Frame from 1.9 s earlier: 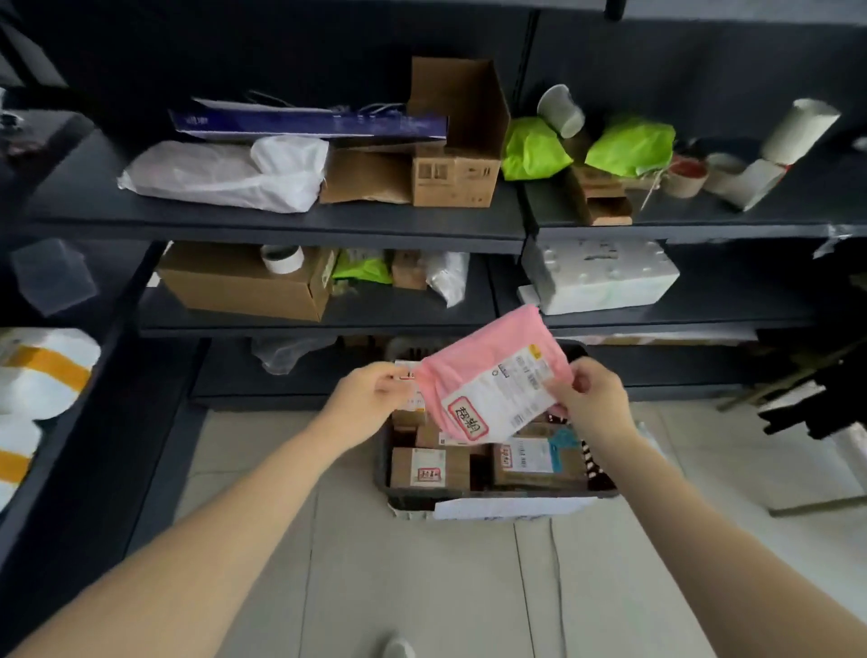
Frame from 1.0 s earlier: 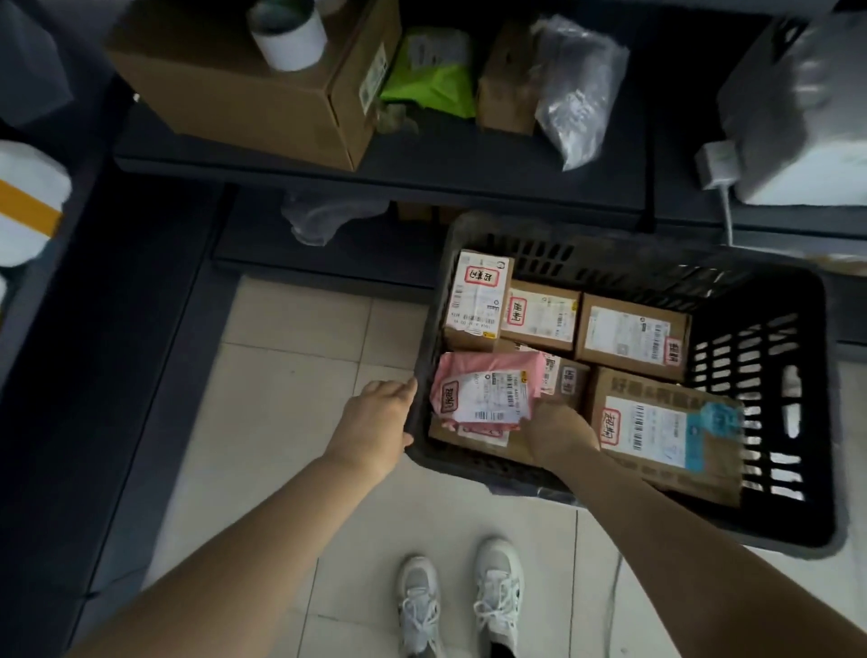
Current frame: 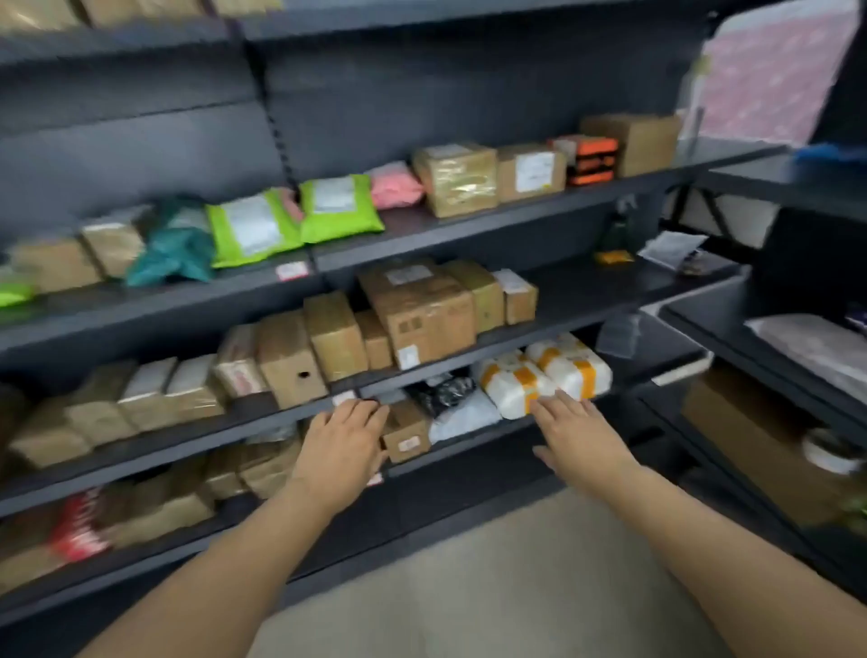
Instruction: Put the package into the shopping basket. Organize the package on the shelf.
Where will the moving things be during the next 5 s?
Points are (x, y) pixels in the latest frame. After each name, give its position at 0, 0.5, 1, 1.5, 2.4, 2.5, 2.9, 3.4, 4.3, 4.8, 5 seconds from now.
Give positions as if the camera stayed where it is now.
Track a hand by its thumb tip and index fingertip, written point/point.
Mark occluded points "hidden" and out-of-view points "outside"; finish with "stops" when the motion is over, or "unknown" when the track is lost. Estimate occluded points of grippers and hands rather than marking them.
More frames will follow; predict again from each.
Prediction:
small cardboard box marked 1-6: (49, 434) (49, 434) (49, 434) (49, 434) (53, 419) (53, 420) (42, 439) (19, 436) outside outside (3, 455)
left hand: (370, 486)/(373, 432) outside outside outside outside outside outside outside outside outside outside/(3, 413)
right hand: (531, 437)/(528, 387) (121, 464)/(121, 404) outside (6, 441)/(24, 416) (15, 439)/(50, 419) (21, 437)/(53, 417) (50, 427)/(57, 430) outside/(47, 408) (29, 401)/(15, 438) outside/(44, 402) (5, 449)/(49, 430)

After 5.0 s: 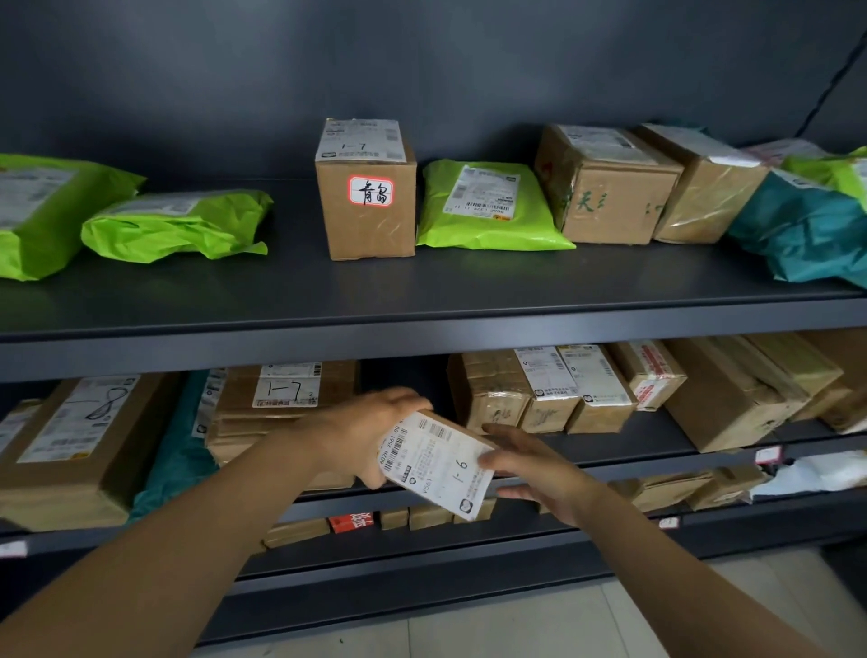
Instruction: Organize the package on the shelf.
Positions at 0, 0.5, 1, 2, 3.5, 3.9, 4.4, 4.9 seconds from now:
small cardboard box marked 1-6: (438, 463) (398, 413) (405, 406) stops
small taped cardboard box with white label: (490, 388) (490, 388) (483, 389) (513, 407) (570, 490) (517, 414) (478, 411) (477, 407)
left hand: (386, 475)/(433, 398) (375, 411)/(363, 371) (377, 414)/(365, 375) (517, 417)/(469, 394) (550, 445)/(518, 426) (493, 426)/(476, 423) (461, 450)/(446, 438) (476, 461)/(492, 418)
right hand: (470, 467)/(475, 431) (412, 422)/(417, 430) (472, 396)/(497, 365) (555, 412)/(534, 408) (606, 458)/(558, 429) (556, 411)/(550, 379) (493, 439)/(491, 396) (574, 402)/(577, 362)

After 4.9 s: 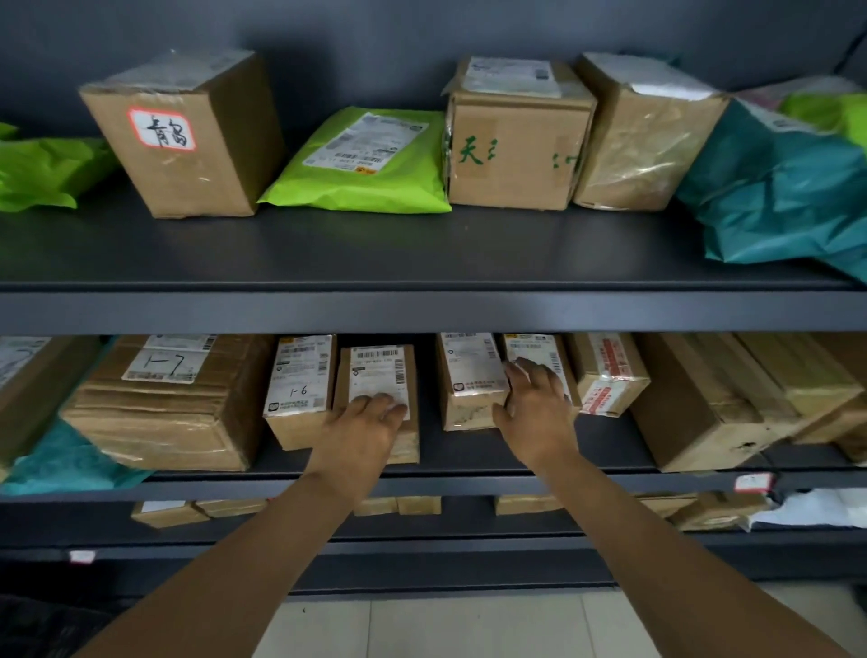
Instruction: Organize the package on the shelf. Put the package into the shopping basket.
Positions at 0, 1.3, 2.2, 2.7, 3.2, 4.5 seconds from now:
narrow cardboard box with white label: (471, 379) (451, 376) (442, 390) stops
short cardboard box with white label: (539, 369) (515, 390) (512, 384) (485, 368) stops
cardboard box with blue sticker and red-printed tape: (607, 372) (603, 361) (632, 404) (636, 416) (610, 418) hidden
left hand: (376, 456)/(400, 410) (501, 429)/(518, 389) (545, 420)/(537, 385) (631, 409)/(613, 402) (593, 404)/(556, 385) unknown
right hand: (495, 400)/(507, 353) (573, 399)/(590, 339) (649, 428)/(683, 403) (622, 495)/(631, 440) (647, 503)/(669, 439) unknown

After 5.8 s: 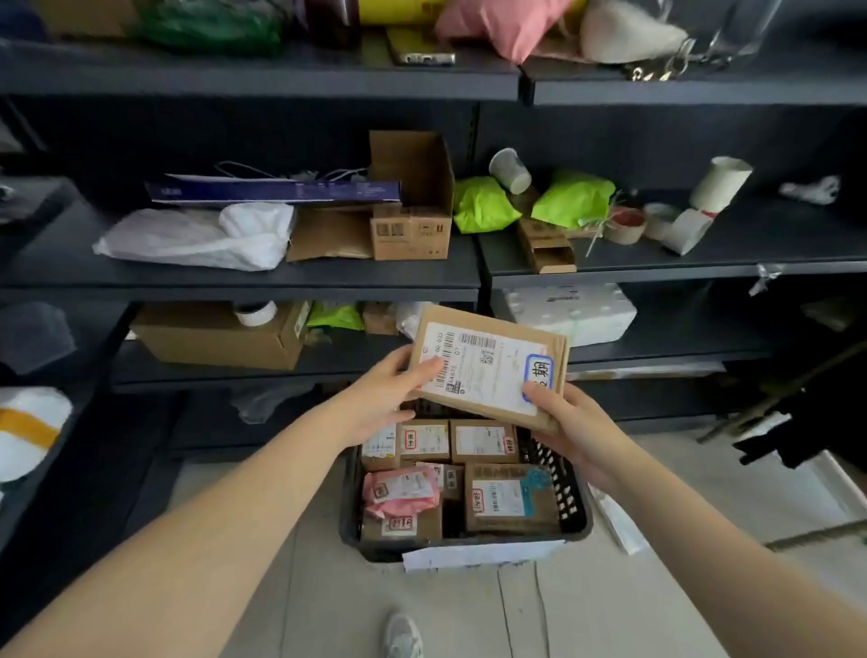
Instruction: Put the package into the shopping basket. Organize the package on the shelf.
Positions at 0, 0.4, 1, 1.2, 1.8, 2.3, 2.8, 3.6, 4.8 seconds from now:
cardboard box with blue sticker and red-printed tape: (488, 364) (472, 415) (432, 439) (435, 432) stops
left hand: (446, 364)/(438, 351) (400, 405)/(403, 393) (389, 448)/(389, 443) (388, 439)/(389, 432) (190, 446)/(180, 426) unknown
right hand: (520, 390)/(518, 384) (480, 409)/(503, 409) (453, 436)/(457, 433) (461, 424)/(470, 417) (314, 357)/(305, 330) outside unknown

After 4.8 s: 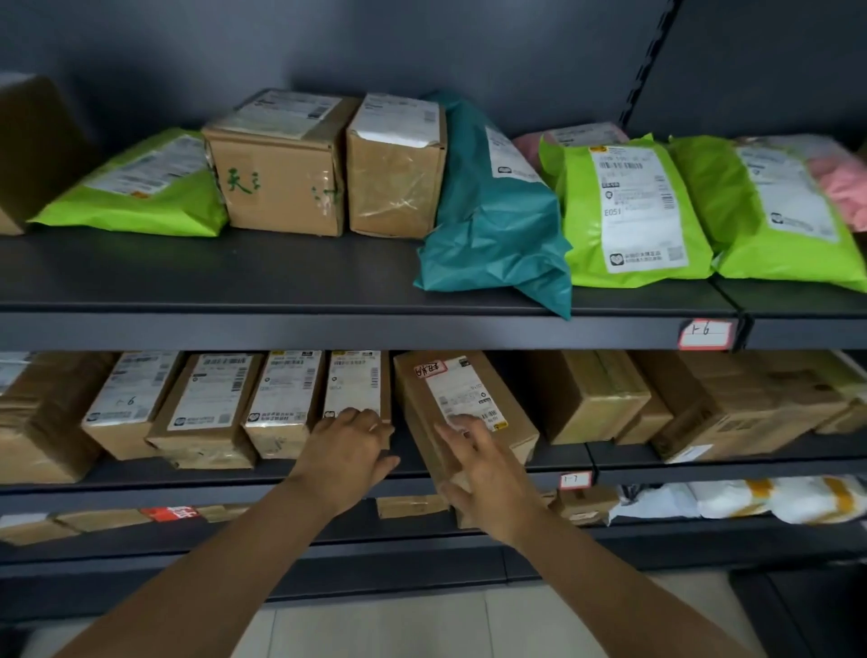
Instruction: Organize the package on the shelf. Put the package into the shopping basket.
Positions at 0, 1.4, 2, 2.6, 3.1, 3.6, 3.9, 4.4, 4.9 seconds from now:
larger cardboard box with red sticker: (463, 418) (471, 438) (506, 543) outside hidden hidden hidden hidden hidden
left hand: (400, 449)/(395, 418) (478, 494)/(430, 464) (453, 635)/(431, 512) outside unknown
right hand: (438, 485)/(434, 423) (500, 509)/(517, 469) (566, 582)/(622, 489) outside unknown

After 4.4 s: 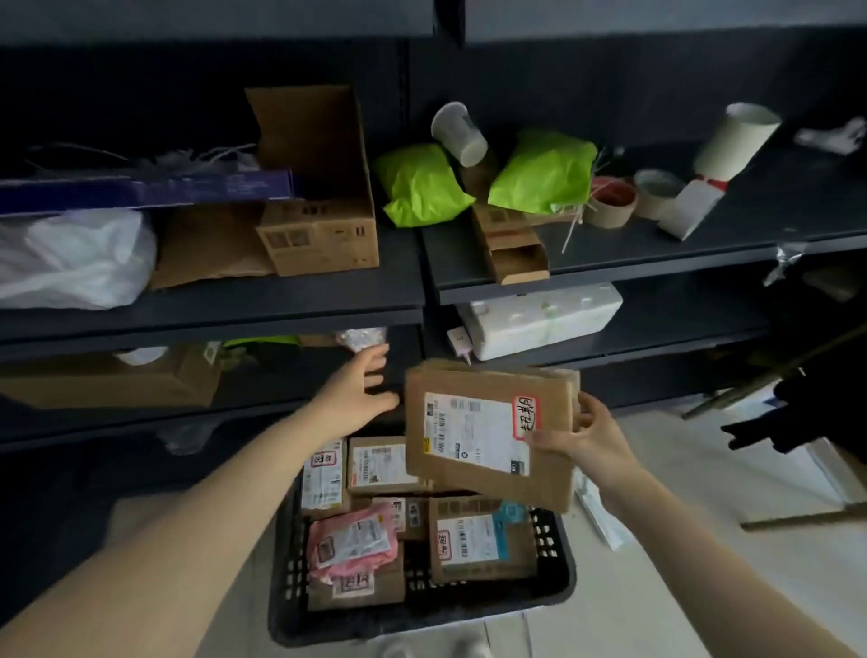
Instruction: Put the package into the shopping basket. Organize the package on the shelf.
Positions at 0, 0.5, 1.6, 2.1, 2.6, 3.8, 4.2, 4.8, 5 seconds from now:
larger cardboard box with red sticker: (490, 431) (485, 455) (474, 456) (474, 453) (447, 469) hidden hidden hidden hidden
left hand: (400, 400)/(391, 343) (392, 478)/(396, 450) (439, 488)/(436, 450) (430, 478)/(433, 438) (252, 500)/(255, 443) unknown
right hand: (521, 446)/(559, 402) (496, 447)/(524, 442) (485, 457)/(500, 416) (490, 472)/(487, 441) (418, 424)/(411, 402) unknown

